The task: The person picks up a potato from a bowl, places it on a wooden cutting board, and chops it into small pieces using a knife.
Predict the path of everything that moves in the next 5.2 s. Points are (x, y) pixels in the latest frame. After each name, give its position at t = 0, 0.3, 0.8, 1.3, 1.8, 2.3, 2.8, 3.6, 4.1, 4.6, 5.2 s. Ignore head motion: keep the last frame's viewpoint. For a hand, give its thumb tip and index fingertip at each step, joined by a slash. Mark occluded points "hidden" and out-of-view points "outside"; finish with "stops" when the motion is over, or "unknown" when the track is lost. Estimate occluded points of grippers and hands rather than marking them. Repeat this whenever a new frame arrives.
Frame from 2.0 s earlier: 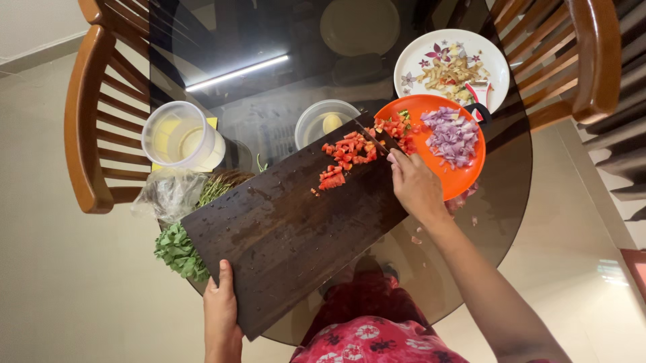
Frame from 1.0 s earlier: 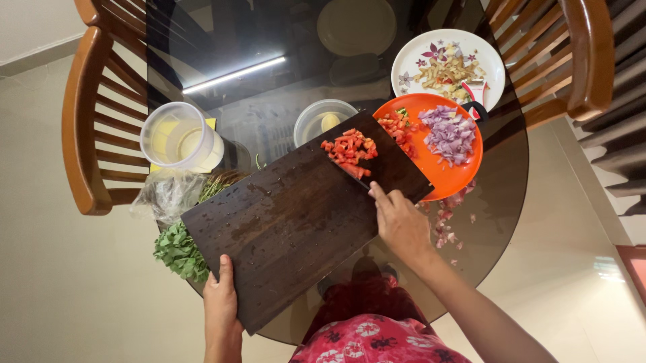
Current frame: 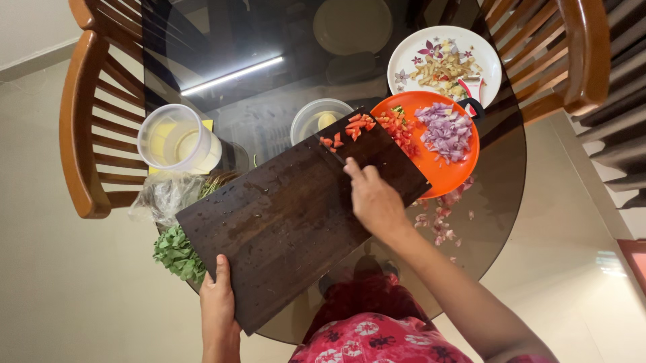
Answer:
dark wooden cutting board: (298, 217) (300, 217) (299, 216) (282, 216) (281, 221) (275, 250) (291, 273) (325, 263) (331, 252) (333, 255) (334, 258)
knife with pink handle: (344, 163) (360, 155) (402, 148) (400, 180) (378, 173) (453, 166) (435, 154) (423, 115) (437, 131) (413, 167) (460, 174)
left hand: (218, 259)/(231, 251) (220, 257)/(230, 251) (219, 257)/(231, 250) (192, 266)/(206, 257) (190, 267)/(204, 261) (167, 297)/(170, 294) (196, 313)/(208, 309) (246, 287)/(256, 286) (259, 265)/(252, 267) (265, 269)/(247, 268) (267, 276)/(247, 270)
right hand: (354, 184)/(350, 162) (363, 179)/(367, 155) (403, 171)/(411, 148) (415, 201)/(407, 181) (395, 197)/(390, 174) (458, 179)/(455, 161) (448, 163)/(437, 153) (441, 124)/(435, 114) (450, 144)/(447, 130) (426, 182)/(422, 168) (461, 186)/(465, 173)

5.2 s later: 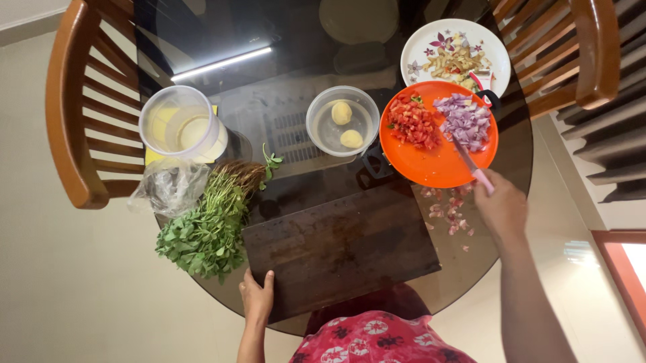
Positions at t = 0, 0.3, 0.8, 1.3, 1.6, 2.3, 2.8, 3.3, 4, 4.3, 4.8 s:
knife with pink handle: (472, 168) (434, 159) (462, 153) (448, 147) (449, 163) (441, 181) (426, 177) (421, 180) (418, 184) (414, 186) (415, 194)
peeled potato: (341, 113) (341, 113) (341, 113) (341, 113) (341, 113) (341, 113) (326, 113) (328, 122) (331, 115) (329, 107) (331, 104)
peeled potato: (351, 139) (351, 139) (351, 139) (351, 139) (351, 139) hidden hidden (337, 157) (342, 141) (338, 138) hidden
left hand: (270, 272)/(248, 267) (267, 270)/(244, 266) (272, 267)/(248, 255) (287, 250)/(279, 238) (305, 198)/(303, 189) (340, 146)/(338, 145) (340, 137)/(332, 117) (347, 147)/(333, 125) (340, 115)/(340, 115) (338, 120)/(328, 107) (340, 127)/(335, 108)
right hand: (474, 180)/(476, 167) (438, 173)/(441, 159) (469, 173)/(468, 155) (451, 164)/(452, 145) (450, 183)/(450, 166) (446, 196)/(450, 181) (433, 194)/(436, 179) (427, 195)/(430, 180) (425, 200)/(426, 184) (422, 201)/(423, 185) (423, 208)/(424, 192)

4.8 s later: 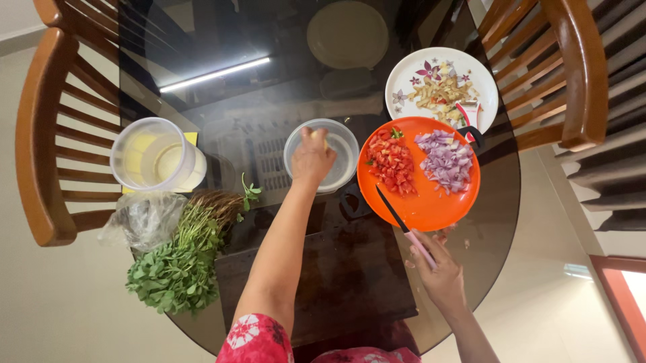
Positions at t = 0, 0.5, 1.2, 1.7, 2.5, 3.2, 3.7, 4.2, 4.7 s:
knife with pink handle: (406, 231) (402, 230) (407, 243) (369, 272) (363, 282) (355, 278) (355, 274) (370, 297) (380, 286)
peeled potato: (319, 136) (317, 133) (302, 186) (286, 284) (337, 268) (343, 268) (346, 265) stops
peeled potato: hidden hidden (311, 220) (298, 261) (277, 328) stops
left hand: (330, 152)/(324, 132) (326, 148)/(324, 130) (312, 189)/(300, 169) (294, 285)/(283, 262) (340, 283)/(329, 254) (353, 280)/(339, 261) (352, 280)/(340, 260) (348, 280)/(334, 257) (324, 277)/(310, 253)
right hand: (414, 247)/(415, 228) (410, 250)/(413, 230) (413, 261)/(416, 241) (378, 290)/(378, 271) (371, 303)/(370, 280) (366, 311)/(360, 283) (366, 307)/(360, 278) (383, 328)/(377, 301) (388, 311)/(387, 286)

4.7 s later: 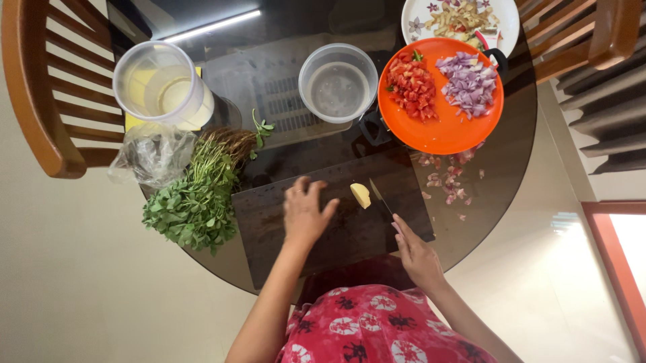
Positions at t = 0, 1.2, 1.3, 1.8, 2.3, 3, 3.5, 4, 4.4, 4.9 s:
knife with pink handle: (391, 214) (386, 206) (382, 207) (381, 208) (371, 194) (399, 229) (376, 207) (397, 206) (387, 207) (396, 207)
peeled potato: (360, 196) (367, 192) (367, 192) (368, 192) (368, 191) (366, 190) (365, 188) (370, 191) (366, 198) (376, 199)
left hand: (336, 207)/(322, 184) (366, 211)/(360, 186) (367, 208)/(363, 185) (370, 205)/(362, 185) (370, 204)/(362, 187) (361, 204)/(360, 184) (346, 191)/(343, 185) (371, 196)/(373, 182) (361, 203)/(362, 192) (363, 204)/(373, 194)
right hand: (398, 236)/(398, 214) (393, 231)/(392, 208) (389, 232)/(388, 209) (388, 235)/(385, 212) (379, 220)/(375, 196) (406, 254)/(403, 231) (384, 234)/(381, 210) (402, 228)/(402, 205) (393, 231)/(392, 208) (401, 229)/(401, 207)

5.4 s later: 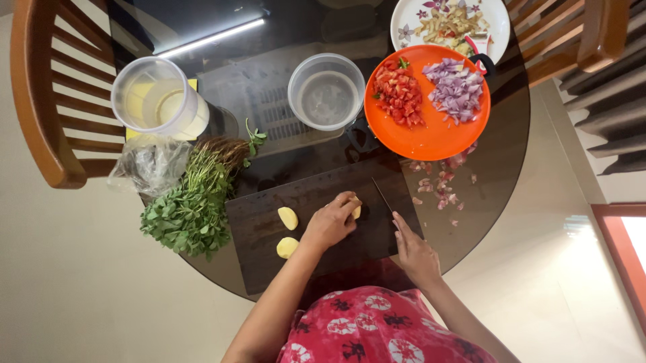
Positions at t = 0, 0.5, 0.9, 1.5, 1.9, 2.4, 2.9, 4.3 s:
knife with pink handle: (392, 212) (385, 210) (377, 208) (379, 206) (371, 196) (386, 219) (378, 209) (402, 236)
peeled potato: (355, 208) (364, 198) (365, 194) (366, 194) (366, 193) (369, 195) (369, 194) (375, 201)
left hand: (351, 221)/(358, 205) (357, 204)/(354, 194) (363, 203)/(356, 190) (366, 205)/(357, 188) (364, 204)/(359, 189) (365, 204)/(360, 190) (365, 204)/(358, 188) (363, 205)/(371, 191)
right hand: (397, 234)/(396, 212) (391, 233)/(389, 210) (388, 233)/(382, 211) (395, 233)/(384, 209) (387, 222)/(377, 200) (396, 243)/(391, 220) (389, 236)/(383, 212) (413, 260)/(409, 236)

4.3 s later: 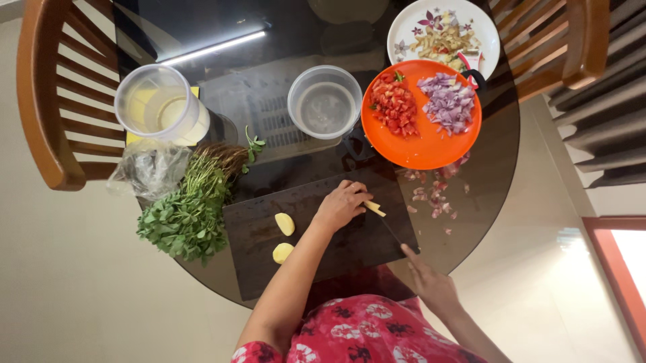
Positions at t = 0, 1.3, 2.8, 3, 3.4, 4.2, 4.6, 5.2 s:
knife with pink handle: (401, 243) (378, 207) (374, 208) (372, 209) (374, 216) (369, 211) (379, 233) (373, 227)
peeled potato: (373, 208) (364, 201) stops
left hand: (362, 212)/(371, 198) (363, 208)/(362, 196) (362, 204)/(358, 196) (361, 204)/(358, 195) (363, 208)/(357, 202) (360, 206)/(355, 201) stops
right hand: (411, 267)/(407, 243) (383, 232)/(385, 209) (380, 235)/(379, 212) (379, 237)/(378, 214) (380, 242)/(379, 218) (377, 238)/(375, 215) (385, 258)/(383, 232) (382, 252)/(380, 227)

